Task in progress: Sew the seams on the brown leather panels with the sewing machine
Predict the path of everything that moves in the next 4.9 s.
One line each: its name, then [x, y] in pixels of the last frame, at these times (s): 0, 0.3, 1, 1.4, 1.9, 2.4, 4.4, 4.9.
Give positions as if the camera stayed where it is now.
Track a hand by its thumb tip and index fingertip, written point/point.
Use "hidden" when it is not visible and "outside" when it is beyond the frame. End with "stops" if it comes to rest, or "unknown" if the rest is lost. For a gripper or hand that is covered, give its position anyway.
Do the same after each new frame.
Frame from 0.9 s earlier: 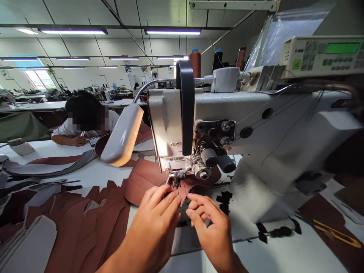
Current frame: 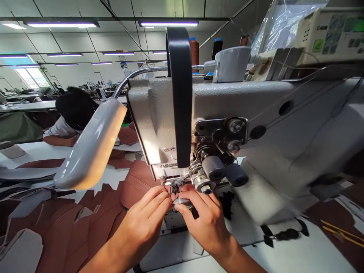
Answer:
brown leather panel: [171, 193] [173, 191] [172, 191] [170, 193] [144, 193] stops
brown leather panel: [98, 268] [98, 268] [98, 268] [98, 268] [98, 268] outside hidden outside
left hand: [162, 207]/[176, 202] [163, 201]/[174, 199] [160, 198]/[172, 199] [161, 202]/[174, 197] [108, 232]/[102, 231] [90, 234]/[88, 221] unknown
right hand: [181, 203]/[180, 198] [179, 204]/[181, 187] [179, 203]/[182, 187] [179, 204]/[179, 190] [184, 244]/[175, 240] outside unknown

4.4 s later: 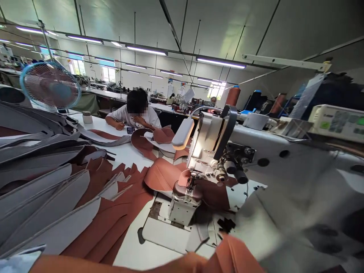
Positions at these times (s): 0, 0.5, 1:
brown leather panel: hidden [196, 221] [192, 208]

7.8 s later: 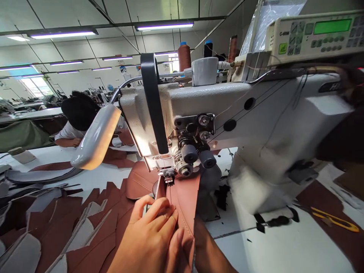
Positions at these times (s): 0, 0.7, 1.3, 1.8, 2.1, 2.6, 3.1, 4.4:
brown leather panel: [183, 203] [180, 197] [174, 192] [170, 190] [173, 191] [172, 190] [171, 191] [168, 184]
left hand: [173, 230]/[180, 239] [175, 223]/[178, 234] [175, 214]/[182, 220] [165, 215]/[180, 209] [158, 216]/[174, 210] [162, 212]/[173, 207] [162, 206]/[173, 199] [157, 188]/[165, 190]
right hand: [174, 228]/[169, 230] [175, 235]/[176, 209] [177, 222]/[164, 206] [187, 203]/[173, 199] [184, 203]/[175, 206] [183, 199]/[174, 201] [181, 194]/[173, 194] [170, 195]/[176, 180]

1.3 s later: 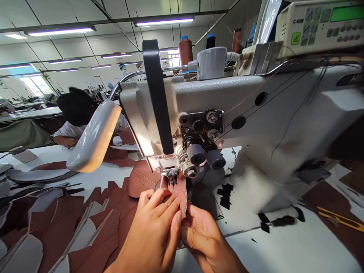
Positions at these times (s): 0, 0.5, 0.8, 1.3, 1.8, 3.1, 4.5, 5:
brown leather panel: [177, 193] [173, 191] [176, 192] [175, 191] [173, 191] [170, 184] [162, 179] [162, 179]
left hand: [179, 216]/[186, 222] [169, 218]/[184, 211] [161, 218]/[178, 212] [166, 214]/[177, 209] [165, 207]/[176, 201] [159, 188]/[168, 190] [135, 208]/[136, 213] [101, 259]/[104, 249]
right hand: [182, 227]/[167, 208] [191, 204]/[176, 200] [188, 204]/[179, 207] [186, 200]/[177, 202] [184, 194]/[176, 194] [173, 195]/[178, 180] [178, 203]/[180, 187] outside/[156, 263]

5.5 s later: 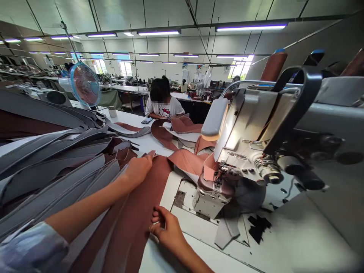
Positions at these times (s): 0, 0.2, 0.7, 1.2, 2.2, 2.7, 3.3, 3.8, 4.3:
brown leather panel: [142, 212] [140, 215] [148, 210] [151, 201] [251, 231] [235, 201] [221, 196] [237, 196] [232, 194]
left hand: [151, 171]/[150, 164] [151, 167]/[152, 159] [158, 167]/[158, 168] [163, 168]/[163, 162] [239, 211]/[220, 212] [215, 182]/[211, 177] [204, 195]/[212, 191] [212, 184]/[216, 187] [212, 180]/[213, 186]
right hand: [151, 230]/[154, 208] [153, 219]/[159, 206] [160, 188]/[161, 185] [165, 185]/[166, 185] [252, 217]/[250, 207] [234, 182]/[228, 181] [233, 184]/[228, 179] [235, 183]/[233, 183] [237, 179]/[231, 177]

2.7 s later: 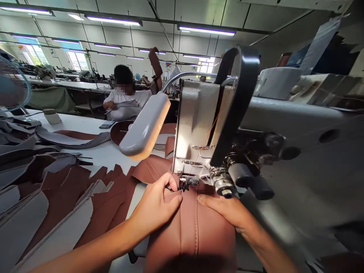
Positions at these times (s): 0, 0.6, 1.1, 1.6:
brown leather panel: [192, 231] [186, 216] [194, 225] [191, 223]
left hand: [178, 198]/[174, 193] [165, 220]/[175, 211] [173, 203]/[179, 205] [173, 197]/[175, 204]
right hand: [197, 196]/[192, 192] [200, 191]/[197, 185] [199, 193]/[198, 192] [200, 190]/[197, 185]

